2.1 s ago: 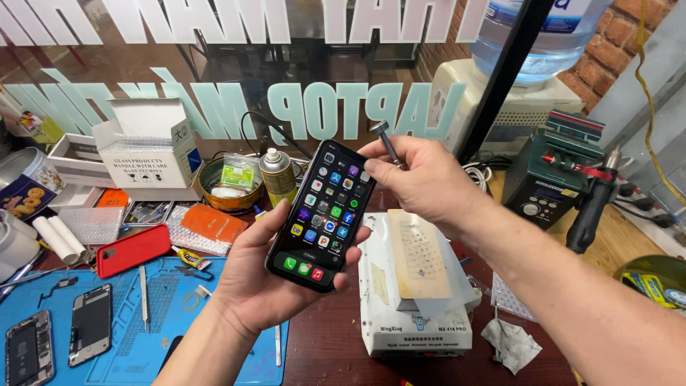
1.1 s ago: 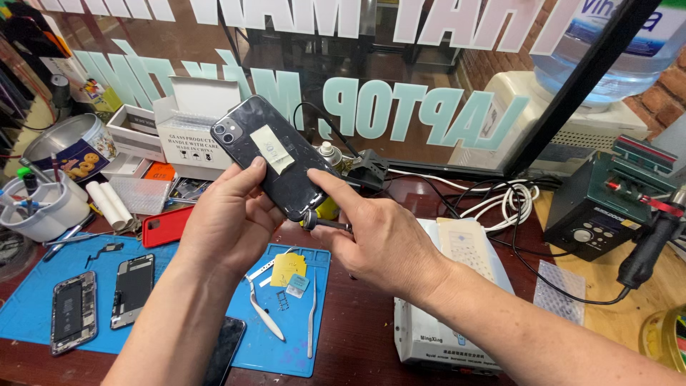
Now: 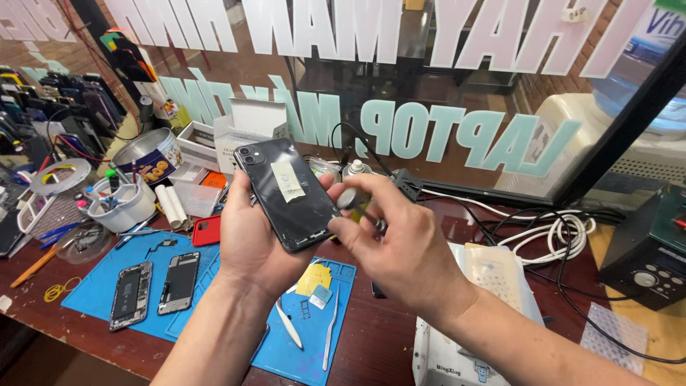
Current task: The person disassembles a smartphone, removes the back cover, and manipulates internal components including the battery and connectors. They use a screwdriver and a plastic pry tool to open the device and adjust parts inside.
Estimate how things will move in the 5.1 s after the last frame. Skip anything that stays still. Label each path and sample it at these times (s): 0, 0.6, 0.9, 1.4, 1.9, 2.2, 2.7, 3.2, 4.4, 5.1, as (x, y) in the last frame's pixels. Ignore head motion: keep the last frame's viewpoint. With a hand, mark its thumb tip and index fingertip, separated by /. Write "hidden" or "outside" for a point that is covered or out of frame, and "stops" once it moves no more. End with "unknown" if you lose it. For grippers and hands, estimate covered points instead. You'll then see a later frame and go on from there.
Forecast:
black iPhone with tape label on back: (287, 195) (302, 194) (301, 198) (329, 217) (362, 223) (388, 244) (438, 246) (502, 302) (140, 254) (72, 274)
silver precision screwdriver: (361, 209) (364, 268) (365, 276) (361, 256) (389, 264) (433, 254) (484, 250) (532, 299) (170, 223) (242, 249)
left hand: (239, 166)/(307, 159) (251, 161)/(324, 165) (253, 160)/(321, 163) (290, 168)/(355, 177) (349, 194)/(369, 209) (356, 215)/(376, 212) (382, 217)/(398, 210) (387, 247)/(400, 242) (154, 261)/(163, 250) (88, 289)/(70, 284)
right hand: (335, 231)/(346, 199) (334, 268)/(326, 224) (339, 268)/(328, 234) (339, 263)/(345, 206) (378, 256)/(376, 243) (411, 248)/(401, 232) (440, 242)/(445, 188) (439, 277)/(439, 227) (257, 270)/(261, 273) (315, 292)/(325, 290)

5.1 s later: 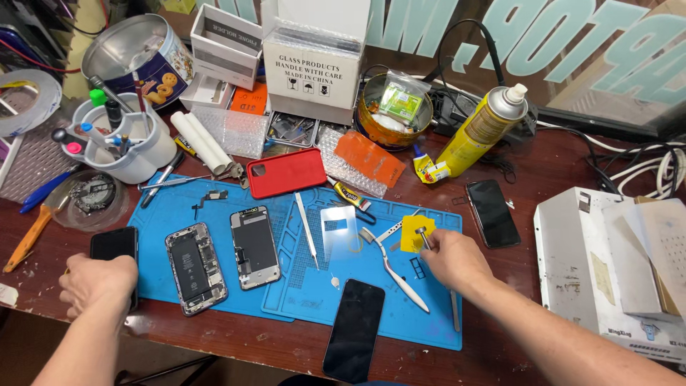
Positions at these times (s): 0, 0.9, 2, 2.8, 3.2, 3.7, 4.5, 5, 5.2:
black iPhone with tape label on back: (114, 263) (133, 289) stops
purple iPhone: (354, 330) (350, 331) (354, 310) (436, 210) (451, 192) (486, 198) (553, 204) (549, 213) (579, 229)
silver precision screwdriver: (427, 241) (446, 269) (426, 282) stops
left hand: (121, 266)/(91, 262) (358, 304)/(326, 276) (366, 283)/(329, 262) (353, 160)/(394, 149) (397, 160)/(392, 153) (387, 156)/(401, 151) (443, 143)/(450, 146) (477, 221)/(493, 223) (505, 237)/(524, 239)
right hand: (423, 252)/(430, 248) (432, 274)/(443, 264) (423, 263)/(424, 251) (416, 219)/(396, 199) (415, 223)/(409, 181) (473, 181)/(454, 133) (521, 197)/(513, 141) (577, 215)/(573, 198) (599, 225)/(601, 209)

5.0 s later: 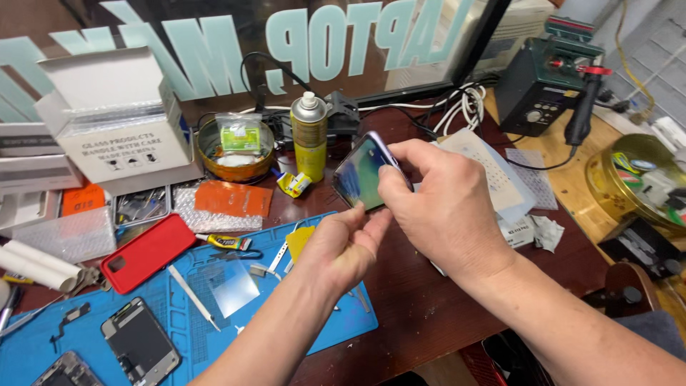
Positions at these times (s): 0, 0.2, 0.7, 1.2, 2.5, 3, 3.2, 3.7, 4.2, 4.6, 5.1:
purple iPhone: (364, 175) (381, 179) (415, 182) (435, 186) (270, 239) (488, 146) (532, 134) (530, 144) (522, 145) (516, 145) (513, 144)
silver precision screwdriver: (341, 273) (341, 273) (341, 273) (341, 273) (349, 213) (615, 21) outside (673, 20) (654, 27) (655, 19) (635, 19)
left hand: (358, 202)/(371, 197) (383, 205)/(398, 200) (411, 201)/(386, 194) (432, 194)/(420, 189) (234, 209)/(247, 208) (483, 114)/(483, 98) (539, 109)/(538, 94) (536, 121)/(533, 109) (529, 122)/(525, 112) (523, 118)/(521, 111) (518, 113)/(511, 111)
right hand: (386, 167)/(383, 155) (401, 168)/(400, 156) (450, 175)/(448, 160) (467, 184)/(463, 172) (348, 222)/(348, 213) (584, 27)/outside (640, 17)/outside (602, 45)/outside (587, 51)/outside (568, 61)/outside (556, 60)/outside

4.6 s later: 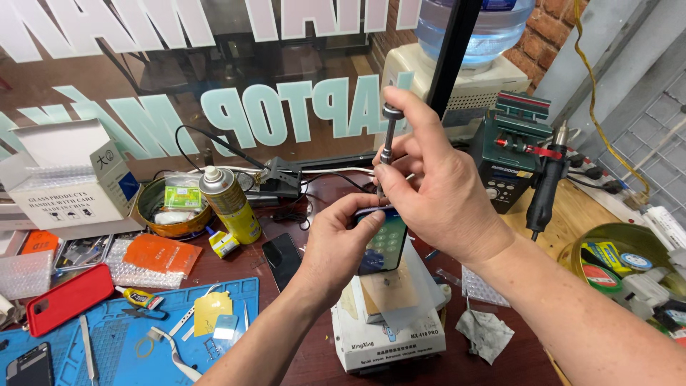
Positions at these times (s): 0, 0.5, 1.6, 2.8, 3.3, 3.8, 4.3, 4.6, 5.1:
silver precision screwdriver: (387, 152) (379, 149) (415, 155) (382, 151) (383, 149) (384, 147) (379, 148) stops
right hand: (381, 171)/(393, 92) (373, 168)/(374, 93) (403, 161)/(440, 100) (381, 159)/(381, 104) (364, 157)/(379, 96) (366, 156)/(382, 96) (357, 162)/(375, 95) (371, 152)/(375, 97) (370, 157)/(371, 99)

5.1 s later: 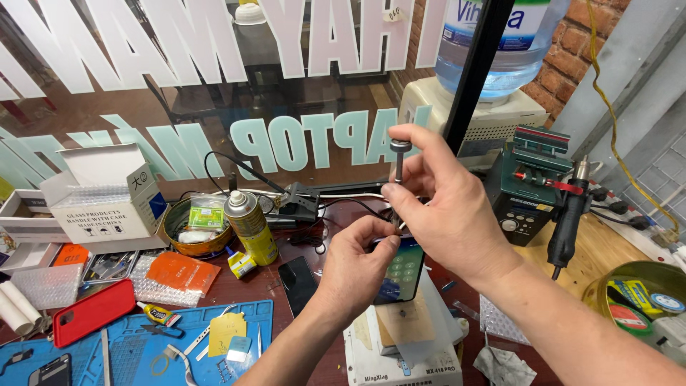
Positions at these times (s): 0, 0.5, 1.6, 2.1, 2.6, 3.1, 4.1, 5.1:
purple iPhone: (398, 270) (399, 276) (271, 299) (255, 348) (253, 361) (200, 355) (412, 290) (408, 304)
silver precision screwdriver: (398, 182) (473, 193) hidden hidden hidden (249, 328) hidden (300, 353)
left hand: (397, 239)/(398, 240) (391, 246)/(393, 241) (147, 315)/(145, 324) (140, 353)/(145, 356) (207, 329)/(213, 334) (208, 344)/(216, 336) (370, 291)/(368, 283) (242, 351)/(231, 333)
right hand: (390, 190)/(392, 136) (454, 178)/(465, 122) (305, 240)/(308, 253) (294, 300)/(292, 313) (293, 313)/(291, 323) (269, 328)/(275, 345) (440, 275)/(445, 275) (405, 278)/(399, 270)

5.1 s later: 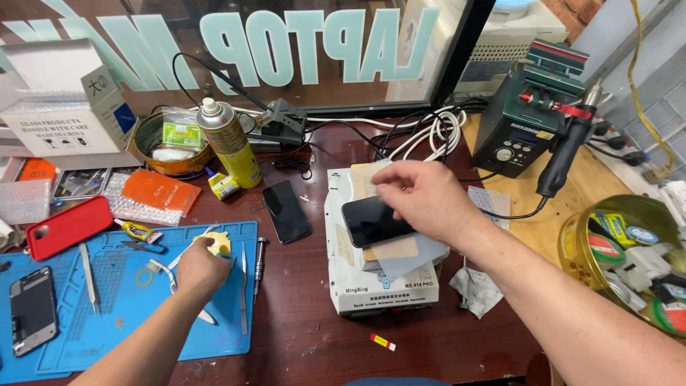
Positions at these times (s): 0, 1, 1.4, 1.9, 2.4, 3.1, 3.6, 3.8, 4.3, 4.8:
purple iPhone: (384, 219) (393, 214) (390, 215) (386, 215) (387, 212) (361, 144) (356, 146) (355, 142) (392, 193) (390, 219)
small light-blue plastic pry card: hidden (290, 225) hidden hidden hidden hidden (344, 193) stops
left hand: (224, 261)/(212, 244) (286, 213)/(293, 213) (361, 217)/(347, 228) (354, 216)/(346, 225) (352, 215)/(345, 222) (364, 173)/(372, 164) (364, 168)/(369, 162) (367, 170)/(373, 167) (359, 199)/(351, 209) (342, 173)/(348, 174)
right hand: (383, 193)/(378, 185) (433, 208)/(433, 213) (428, 216)/(432, 223) (423, 218)/(426, 231) (430, 212)/(432, 222) (374, 150)/(381, 134) (368, 154)/(374, 136) (366, 148)/(372, 134) (436, 189)/(432, 183) (435, 205)/(453, 188)

